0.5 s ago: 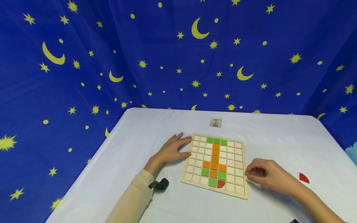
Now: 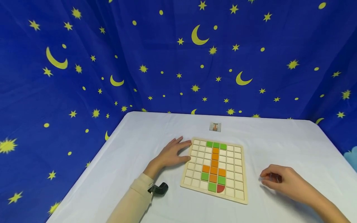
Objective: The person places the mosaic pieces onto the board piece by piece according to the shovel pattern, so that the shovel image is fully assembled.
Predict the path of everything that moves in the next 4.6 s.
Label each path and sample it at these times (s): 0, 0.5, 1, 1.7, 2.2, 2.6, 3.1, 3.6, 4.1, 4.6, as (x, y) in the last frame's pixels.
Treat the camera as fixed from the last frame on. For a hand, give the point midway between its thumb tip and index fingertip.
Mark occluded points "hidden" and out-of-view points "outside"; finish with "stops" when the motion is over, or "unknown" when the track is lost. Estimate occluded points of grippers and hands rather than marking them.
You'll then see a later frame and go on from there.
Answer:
red quarter-circle mosaic piece: (302, 182) (302, 182) (302, 182) (305, 183) (302, 182) (290, 179) (282, 177) (280, 177) (274, 177) (261, 174)
right hand: (260, 180) (271, 180) (283, 182) (302, 184) (298, 183) (287, 179) (276, 175) (278, 180) (271, 178) (259, 175)

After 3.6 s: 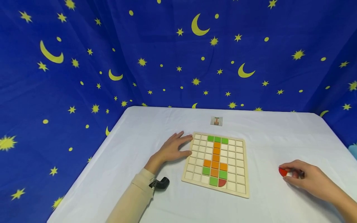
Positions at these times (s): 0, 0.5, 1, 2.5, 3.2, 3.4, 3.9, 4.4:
red quarter-circle mosaic piece: (283, 172) (276, 171) (264, 169) (227, 168) (212, 172) (209, 174) (205, 178) (205, 179)
right hand: (280, 173) (273, 172) (261, 169) (225, 169) (208, 173) (205, 175) (201, 180) (201, 180)

